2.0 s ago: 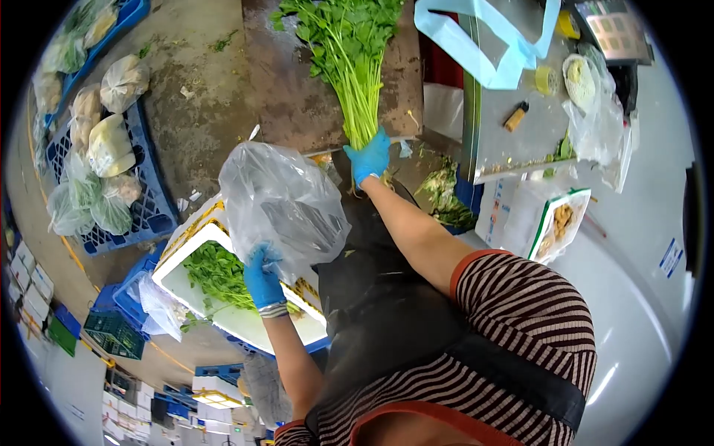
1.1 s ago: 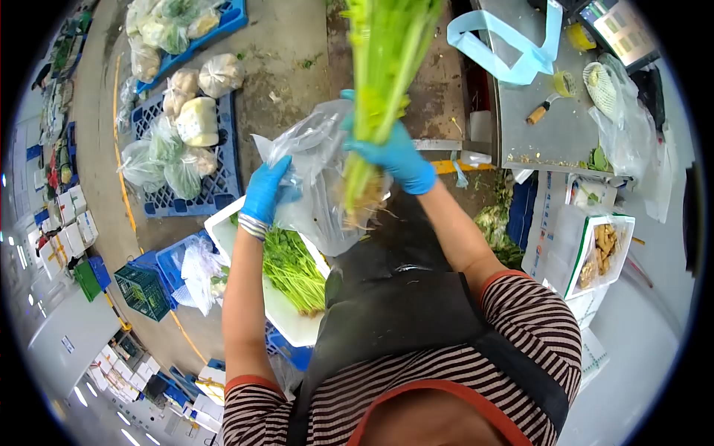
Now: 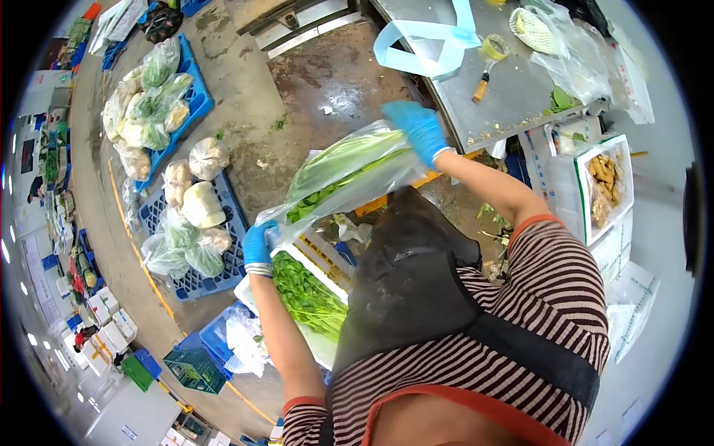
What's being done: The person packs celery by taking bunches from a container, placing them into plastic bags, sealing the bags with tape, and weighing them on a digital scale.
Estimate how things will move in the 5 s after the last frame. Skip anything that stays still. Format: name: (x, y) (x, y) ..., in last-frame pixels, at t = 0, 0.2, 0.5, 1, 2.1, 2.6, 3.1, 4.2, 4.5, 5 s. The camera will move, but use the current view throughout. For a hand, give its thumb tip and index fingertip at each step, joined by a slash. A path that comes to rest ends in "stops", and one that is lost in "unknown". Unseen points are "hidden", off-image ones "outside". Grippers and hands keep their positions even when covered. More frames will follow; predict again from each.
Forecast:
celery bunch: (340, 171) (348, 167) (346, 176) (356, 192) (359, 162) (356, 84) (322, 84) (322, 84) (322, 84) (309, 108)
clear plastic bag: (344, 178) (357, 172) (344, 177) (351, 192) (347, 159) (357, 99) (330, 89) (330, 89) (330, 89) (320, 116)
small white printed label: hidden hidden hidden hidden hidden hidden outside (365, 60) (341, 89) (346, 96)
left hand: (265, 222)/(272, 221) (277, 225)/(284, 222) (330, 208)/(315, 173) (345, 195)/(349, 190) (293, 138)/(292, 138) (376, 35)/(369, 38) outside (341, 124)/(331, 95) (331, 132)/(328, 106) (321, 140)/(324, 136)
right hand: (403, 121)/(392, 110) (437, 152)/(433, 148) (355, 194)/(341, 181) (355, 162)/(357, 156) (315, 104)/(312, 114) (396, 133)/(383, 131) outside (338, 47)/(339, 50) (358, 100)/(349, 95) (357, 114)/(349, 93)

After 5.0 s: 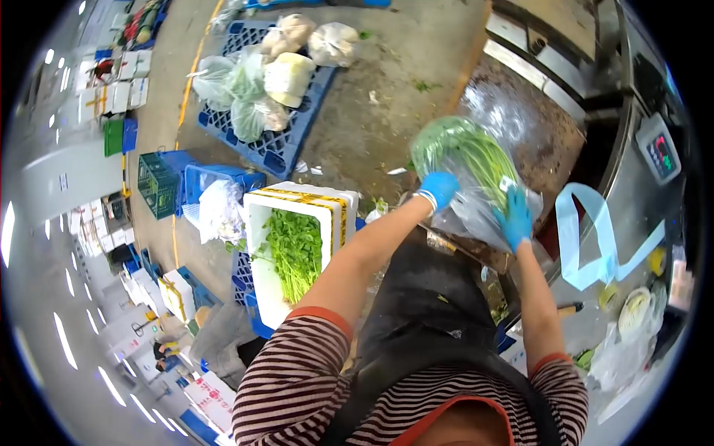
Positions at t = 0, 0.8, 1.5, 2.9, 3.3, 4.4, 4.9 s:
celery bunch: (474, 158) outside outside stops
clear plastic bag: (473, 178) outside outside stops
clear plastic bag: hidden hidden hidden hidden hidden (546, 376) (518, 362)
left hand: (449, 190)/(454, 189) outside unknown
right hand: (495, 210)/(511, 187) (498, 268)/(506, 254) outside unknown

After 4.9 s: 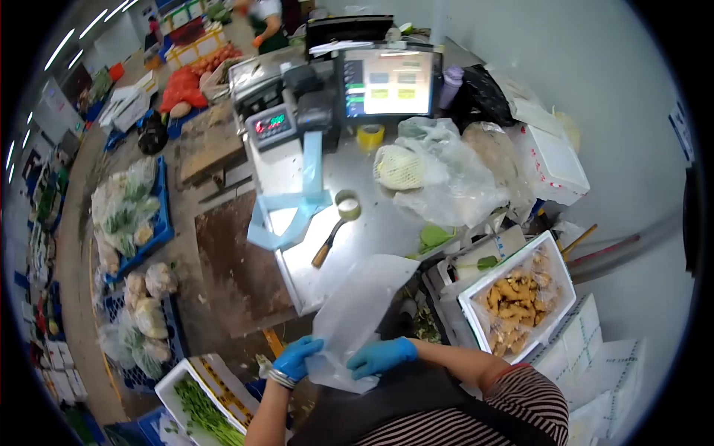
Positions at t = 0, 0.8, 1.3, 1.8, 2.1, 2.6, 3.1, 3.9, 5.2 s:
light blue label backing strip: (296, 205) (296, 205) (296, 205) (296, 205) (296, 205) (296, 205) (308, 201) (311, 201) (352, 275)
clear plastic bag: (355, 318) (262, 354) (239, 345) (231, 273) (227, 264) stops
left hand: (318, 340)/(324, 338) (219, 416)/(221, 416) (187, 352)/(181, 342) (176, 318)/(173, 312) (190, 304)/(170, 290) (294, 173)/(293, 169) (307, 174)/(307, 176) (315, 158)/(314, 164) (227, 308)/(225, 302)
right hand: (357, 377)/(362, 376) (246, 334)/(243, 327) (199, 328)/(204, 324) (245, 288)/(244, 285) (243, 272)/(237, 256) (288, 107)/(290, 98) (276, 149)/(279, 133) (302, 134)/(304, 102) (361, 266)/(363, 272)

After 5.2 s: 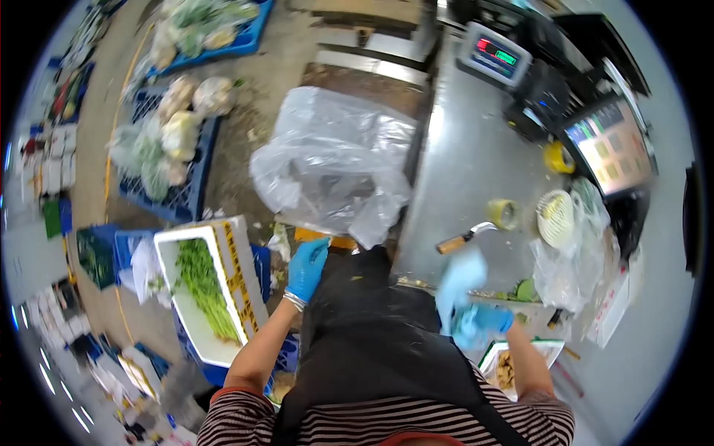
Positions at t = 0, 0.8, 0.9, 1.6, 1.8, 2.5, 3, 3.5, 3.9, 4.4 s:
left hand: (325, 253)/(324, 241) (233, 327)/(234, 328) (233, 318)/(234, 320) (236, 341)/(229, 328) (227, 332)/(213, 325) (222, 327)/(210, 322) (219, 328)/(208, 326) (209, 330)/(195, 323) (235, 337)/(217, 330) (218, 324)/(224, 326)
right hand: (480, 297)/(476, 300) (256, 326)/(257, 316) (234, 329)/(234, 320) (190, 296)/(192, 290) (194, 293)/(197, 288) (199, 298)/(200, 293) (199, 306)/(186, 297) (208, 300)/(203, 299) (210, 318)/(203, 311) (221, 331)/(212, 320)

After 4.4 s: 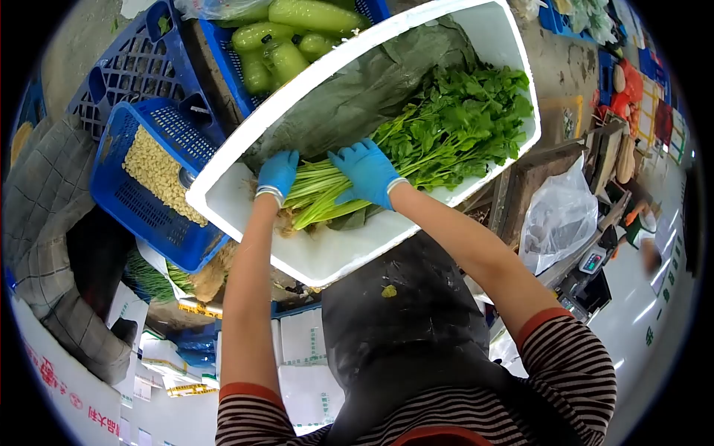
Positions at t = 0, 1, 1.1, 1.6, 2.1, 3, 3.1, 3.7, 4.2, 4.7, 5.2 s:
celery bunch: (402, 151) (416, 164) (422, 159) (466, 197) (433, 169) (432, 183) (441, 187) (435, 199) (429, 197) (434, 200) (476, 248)
left hand: (298, 152)/(292, 158) (338, 201)/(340, 203) (339, 200)/(345, 209) (415, 303)/(398, 246) (397, 276)/(366, 228) (400, 273)/(363, 220) (408, 277)/(373, 223) (390, 283)/(364, 225) (392, 286)/(363, 225) (413, 301)/(399, 246) (457, 330)/(423, 284)
right hand: (340, 193)/(334, 152) (376, 219)/(362, 211) (375, 213)/(365, 203) (412, 263)/(401, 239) (396, 268)/(393, 255) (476, 189)/(478, 188) (437, 226)/(441, 228) (386, 298)/(382, 307) (396, 268)/(401, 273) (405, 258)/(383, 250) (503, 270)/(429, 234)

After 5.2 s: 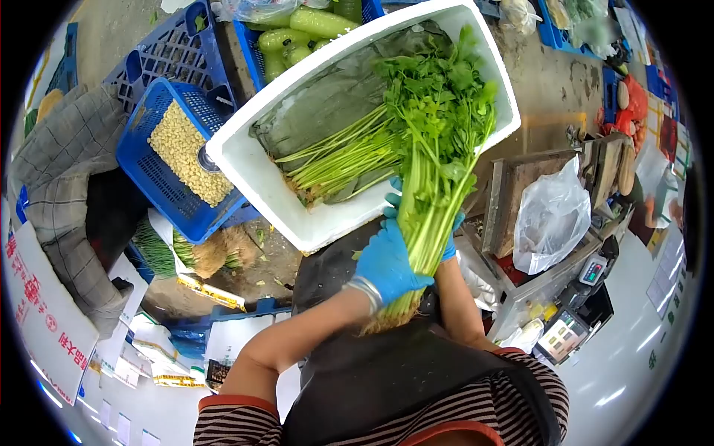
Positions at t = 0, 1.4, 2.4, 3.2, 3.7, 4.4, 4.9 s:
clear plastic bag: (551, 219) (551, 219) (600, 262) (580, 225) (589, 238) (586, 245) (585, 243)
celery bunch: (435, 178) (594, 281) (560, 320) (564, 190) (594, 231) (584, 234) (584, 230)
left hand: (429, 275)/(394, 225) (642, 287)/(652, 277) (606, 263)/(602, 262) (631, 203)/(627, 200) (629, 198)/(628, 180) (619, 224)/(623, 213) (613, 229)/(618, 216)
right hand: (468, 209)/(401, 183) (577, 287)/(582, 275) (555, 285)/(556, 281) (553, 217)/(554, 216) (571, 265)/(570, 258) (547, 254)/(550, 249) (542, 248)/(546, 246)

